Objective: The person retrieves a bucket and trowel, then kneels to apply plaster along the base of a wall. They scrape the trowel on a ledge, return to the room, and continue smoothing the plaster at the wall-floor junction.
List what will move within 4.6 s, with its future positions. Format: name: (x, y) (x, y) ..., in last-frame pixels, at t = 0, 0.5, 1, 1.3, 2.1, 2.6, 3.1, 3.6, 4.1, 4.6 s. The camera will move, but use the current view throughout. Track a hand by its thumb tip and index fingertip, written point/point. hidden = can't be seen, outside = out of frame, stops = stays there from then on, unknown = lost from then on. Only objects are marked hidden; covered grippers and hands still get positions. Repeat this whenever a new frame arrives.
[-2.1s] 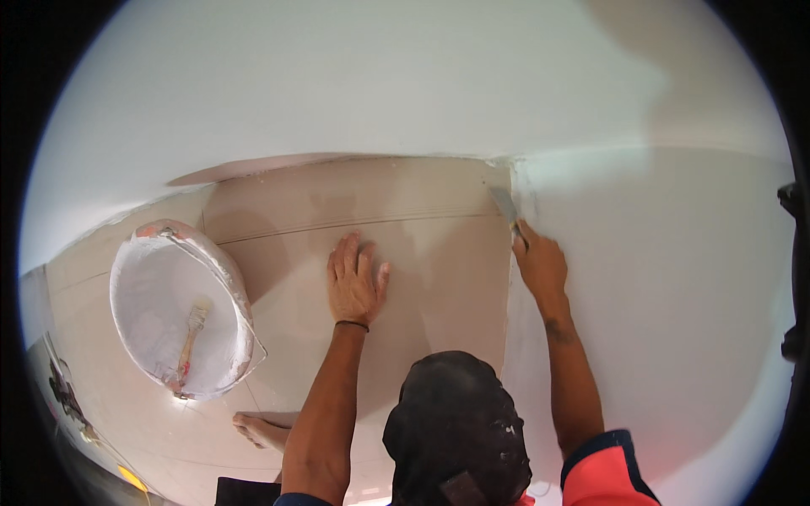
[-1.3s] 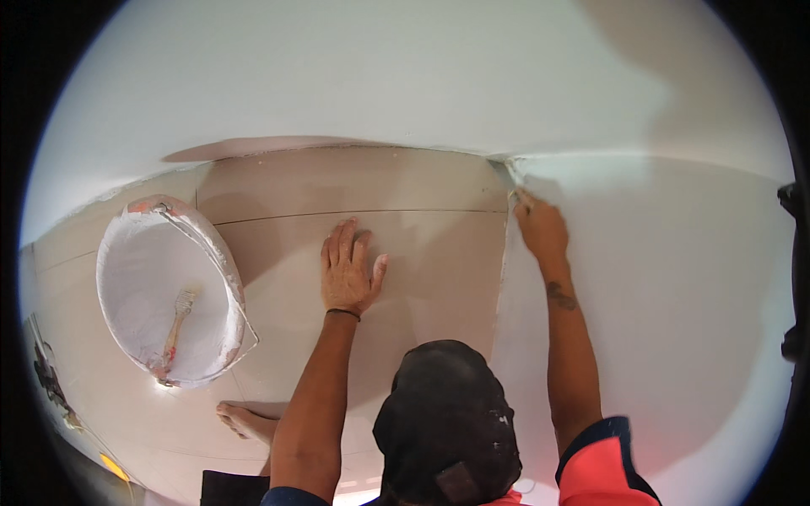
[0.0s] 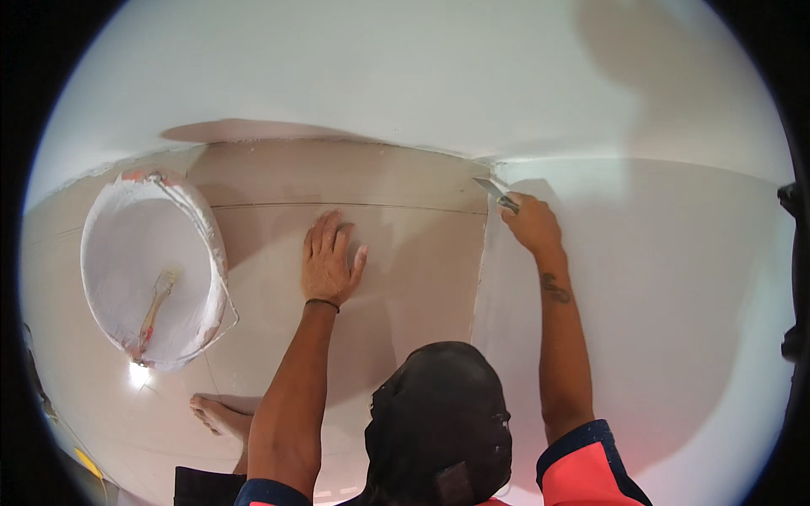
metal putty knife with black and yellow handle: (497, 195) (506, 168) (507, 171) (524, 175) (500, 187) (493, 208) (491, 189) (489, 193) (484, 213) (490, 190)
right hand: (503, 210)/(511, 197) (521, 183)/(529, 182) (519, 186)/(526, 185) (531, 187)/(539, 186) (509, 209)/(516, 201) (495, 216)/(506, 209) (494, 207)/(506, 205) (488, 225)/(499, 212) (487, 222)/(498, 214) (491, 212)/(501, 204)

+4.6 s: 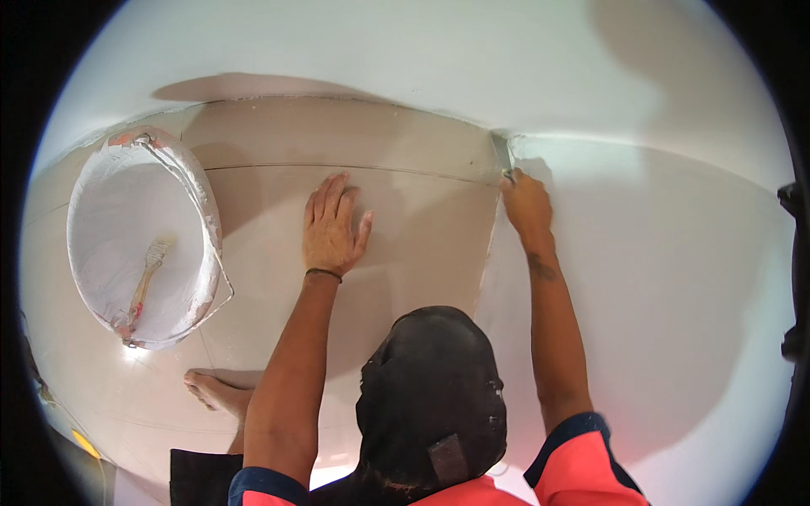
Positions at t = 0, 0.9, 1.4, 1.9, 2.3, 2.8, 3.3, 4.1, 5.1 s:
metal putty knife with black and yellow handle: (505, 162) (523, 150) (530, 180) (524, 169) (527, 180) (477, 152) (511, 172) (477, 325) (505, 216)
left hand: (368, 211)/(357, 191) (368, 213)/(357, 190) (366, 214)/(356, 191) (366, 214)/(357, 191) (367, 215)/(357, 192) (367, 216)/(358, 191) (364, 210)/(354, 186) (357, 210)/(356, 186) (418, 337)/(421, 337)
right hand: (505, 184)/(514, 177) (534, 164)/(538, 161) (531, 193)/(538, 194) (527, 189)/(536, 185) (538, 198)/(545, 194) (500, 156)/(507, 160) (510, 199)/(511, 184) (479, 360)/(490, 336) (510, 231)/(512, 230)

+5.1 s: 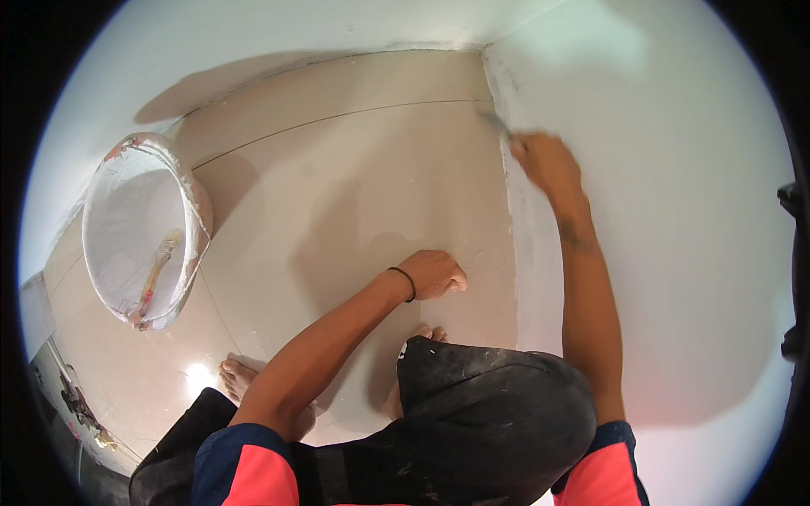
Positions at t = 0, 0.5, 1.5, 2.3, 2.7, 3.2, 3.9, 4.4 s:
metal putty knife with black and yellow handle: (502, 129) (511, 309) (476, 275) (479, 275) (480, 283) (481, 285) (482, 277) (468, 216)
left hand: (450, 288)/(455, 288) (358, 316)/(368, 303) (322, 370)/(326, 350) (296, 114)/(344, 80) (300, 76)/(348, 34) (315, 94)/(340, 62) (301, 136)/(326, 93) (354, 171)/(336, 162)
right hand: (513, 142)/(517, 144) (508, 340)/(522, 319) (473, 307)/(490, 282) (470, 303)/(491, 286) (471, 304)/(489, 292) (471, 305)/(490, 294) (470, 298)/(490, 288) (471, 246)/(484, 229)

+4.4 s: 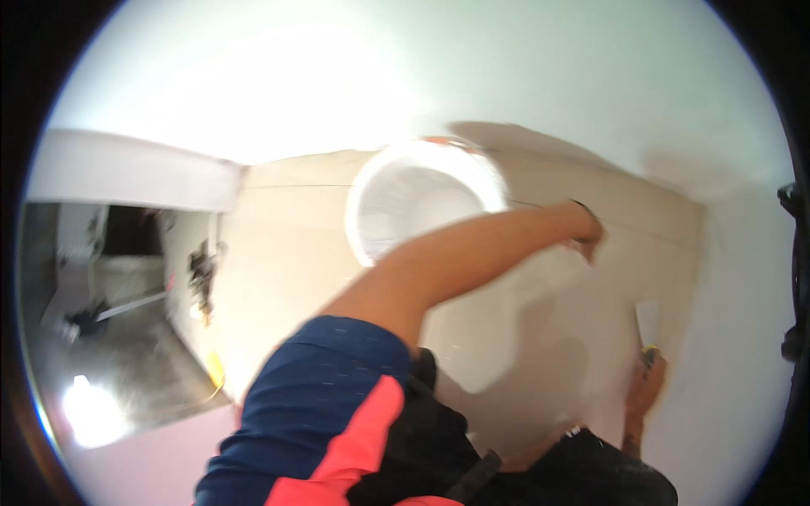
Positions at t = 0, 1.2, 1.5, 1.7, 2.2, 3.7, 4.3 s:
left hand: (589, 263)/(576, 248) (403, 435)/(376, 429) stops
right hand: (640, 364)/(654, 354) (407, 351)/(405, 355) (395, 351)/(393, 355) (396, 350)/(395, 353) (397, 349)/(397, 352) (399, 349)/(400, 352) (403, 348)/(403, 352)

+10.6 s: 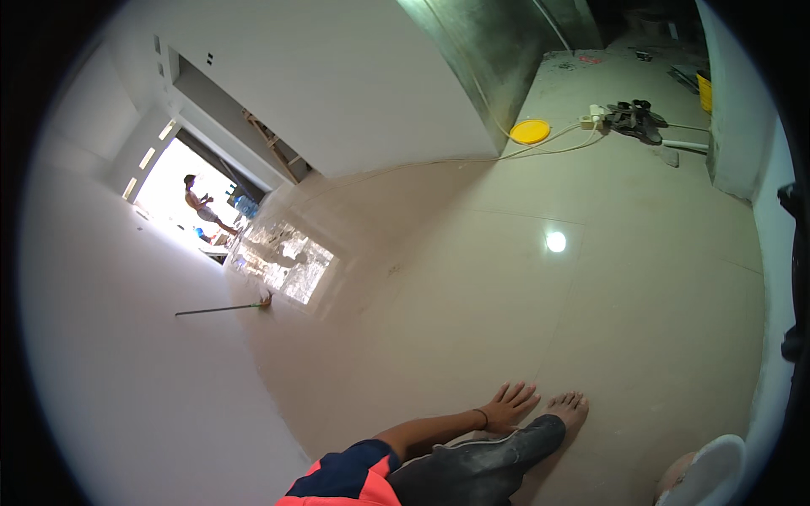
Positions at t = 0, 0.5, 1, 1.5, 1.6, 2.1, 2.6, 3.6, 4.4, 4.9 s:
white plastic bucket with wire handle: (704, 473) (704, 473) (704, 473) (704, 473) (704, 473) (704, 473) (693, 493) (656, 287) (647, 308) (647, 308)
left hand: (522, 432)/(538, 397) (504, 430)/(516, 399) (524, 421)/(527, 396) (563, 419)/(567, 402) (563, 418)/(567, 402) (606, 383)/(615, 367) (709, 422)/(707, 433) (589, 244)/(593, 255) (558, 314)/(547, 291) (553, 315)/(546, 293)

